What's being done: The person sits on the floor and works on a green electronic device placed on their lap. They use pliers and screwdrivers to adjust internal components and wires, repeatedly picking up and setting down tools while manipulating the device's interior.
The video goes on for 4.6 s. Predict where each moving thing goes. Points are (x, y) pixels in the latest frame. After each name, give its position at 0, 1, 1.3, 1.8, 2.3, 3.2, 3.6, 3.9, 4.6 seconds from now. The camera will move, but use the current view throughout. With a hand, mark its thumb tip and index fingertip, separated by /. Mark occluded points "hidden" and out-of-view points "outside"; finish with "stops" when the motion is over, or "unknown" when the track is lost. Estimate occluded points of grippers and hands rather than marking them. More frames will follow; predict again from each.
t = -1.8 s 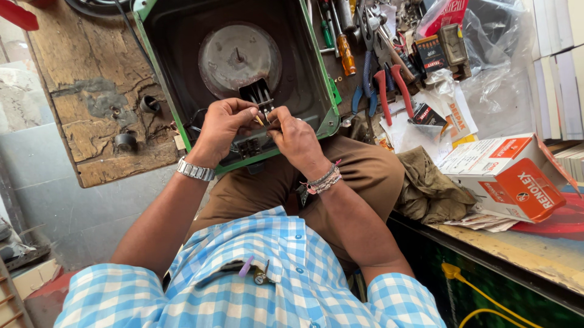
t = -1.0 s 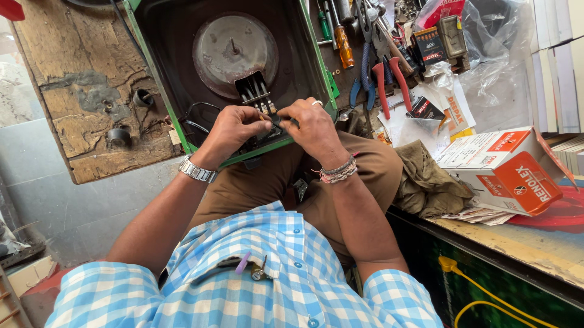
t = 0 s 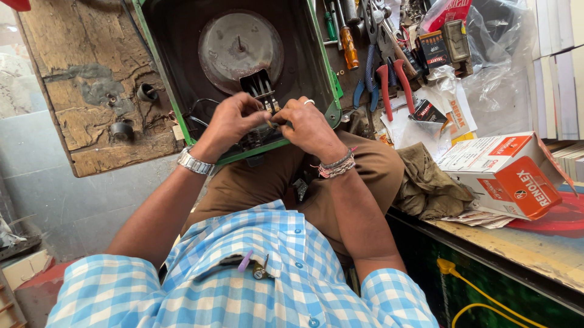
blue-handled needle-nose pliers: (372, 52) (372, 52) (372, 52) (372, 52) (372, 52) (372, 52) (372, 52) (372, 52) (369, 37)
thin black wire with pale sleeve: (270, 121) (263, 118) (261, 118) (261, 113) (258, 111) (253, 108) (256, 115) stops
left hand: (268, 114)/(259, 108) (256, 119)/(256, 112) (252, 119)/(253, 109) (250, 110)/(249, 105) (252, 104)/(249, 103) (257, 105)/(257, 101) (252, 109)/(251, 104) (237, 100)/(228, 99) (223, 96)/(223, 88)
right hand: (282, 128)/(276, 121) (274, 120)/(271, 113) (277, 121)/(272, 116) (267, 119)/(270, 111) (273, 111)/(268, 107) (277, 114)/(277, 116) (299, 97)/(303, 98) (401, 67)/(402, 65) (369, 59)/(377, 43)

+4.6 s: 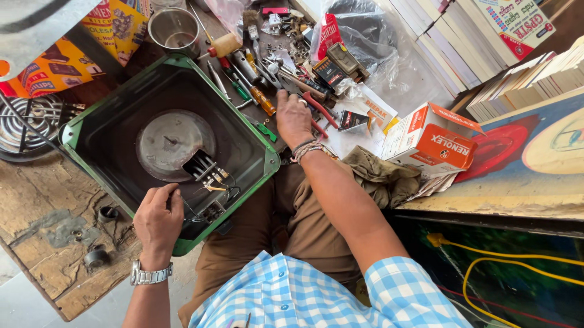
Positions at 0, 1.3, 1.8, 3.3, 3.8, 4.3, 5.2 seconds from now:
blue-handled needle-nose pliers: (278, 88) (289, 163) (260, 222) (241, 208) (234, 196) (229, 200) (249, 204)
thin black wire with pale sleeve: (216, 189) (216, 189) (219, 189) (227, 181) (226, 184) (226, 180) (228, 176)
left hand: (177, 190)/(174, 184) (197, 199)/(193, 193) (204, 193)/(211, 194) (214, 190)/(219, 187) (218, 192)/(220, 189) (218, 187)/(222, 186) (214, 183)/(218, 184)
right hand: (284, 106)/(284, 92) (289, 182)/(282, 187) (266, 242)/(260, 246) (253, 212)/(238, 230) (244, 194)/(241, 219) (238, 216)/(226, 223) (263, 207)/(258, 225)

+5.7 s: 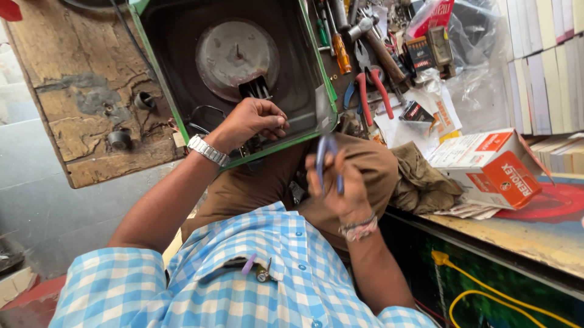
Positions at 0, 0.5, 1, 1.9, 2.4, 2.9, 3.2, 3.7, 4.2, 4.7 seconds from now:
blue-handled needle-nose pliers: (327, 155) (308, 152) (304, 153) (302, 159) (299, 156) (302, 148) (309, 143) (301, 159) (305, 155) (294, 162)
thin black wire with pale sleeve: (286, 122) (284, 119) (280, 118) stops
right hand: (345, 151)/(331, 161) (327, 164)/(309, 178) (320, 162)/(314, 176) (300, 182)/(303, 181) (296, 180)/(298, 178) (306, 172)/(318, 168) (317, 167)/(323, 158) (322, 171)/(302, 184) (310, 169)/(308, 177) (319, 172)/(298, 184)

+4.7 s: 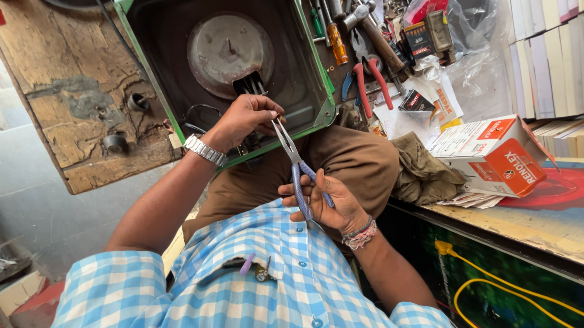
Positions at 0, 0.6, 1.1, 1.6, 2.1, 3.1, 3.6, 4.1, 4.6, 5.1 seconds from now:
blue-handled needle-nose pliers: (297, 161) (301, 156) (298, 155) (307, 152) (309, 161) (308, 151) (313, 158) (307, 157) (302, 162) (408, 51)
thin black wire with pale sleeve: (276, 118) (279, 119) (277, 117) (279, 118) (281, 120) (280, 117) (282, 119) (279, 119) (280, 119) (259, 115)
left hand: (275, 111)/(281, 113) (279, 108)/(281, 113) (277, 107)/(278, 115) (279, 110)/(279, 117) (276, 110)/(279, 115) (276, 113)/(280, 116) (278, 118)/(283, 116) (277, 117)/(282, 116) (277, 116)/(281, 117) (251, 108)/(249, 104)
right hand: (323, 170)/(302, 183) (324, 160)/(313, 177) (322, 160)/(308, 175) (307, 172)/(320, 179) (325, 174)/(310, 182) (309, 170)/(313, 172) (317, 180)/(320, 180) (309, 176)/(313, 180) (311, 177)/(303, 179) (395, 68)/(410, 72)

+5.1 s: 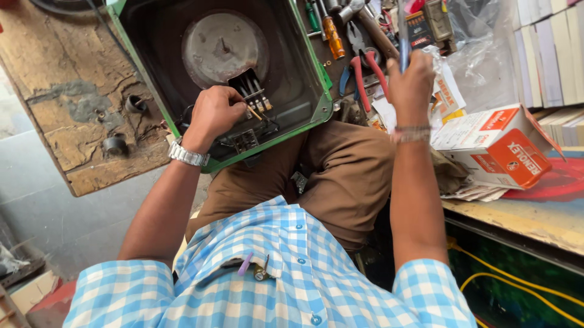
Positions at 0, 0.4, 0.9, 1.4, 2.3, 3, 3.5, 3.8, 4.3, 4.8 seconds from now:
blue-handled needle-nose pliers: (403, 41) (393, 23) (403, 21) stops
thin black wire with pale sleeve: (253, 112) (263, 101) (259, 117) (276, 103) (276, 103) (276, 103) (276, 103) (276, 103) (276, 103) (267, 102)
small brass screw: (328, 63) (328, 63) (328, 63) (344, 56) (378, 43) (296, 43) (286, 51) (284, 60) (271, 83) (263, 100)
left hand: (243, 105)/(242, 101) (254, 91)/(253, 96) (251, 114)/(247, 115) (252, 92)/(246, 100) (359, 37)/(356, 39) (287, 33)/(286, 26) (288, 49)/(289, 41) (290, 58)/(292, 50) (266, 78)/(266, 74) (262, 102)/(263, 101)
right hand: (389, 59)/(405, 63) (380, 53)/(400, 33) (355, 63)/(357, 61) (338, 60)/(333, 58) (384, 41)/(386, 36) (303, 44)/(304, 35) (293, 54)/(293, 46) (293, 60)/(293, 54) (281, 83)/(277, 71) (271, 103)/(271, 96)

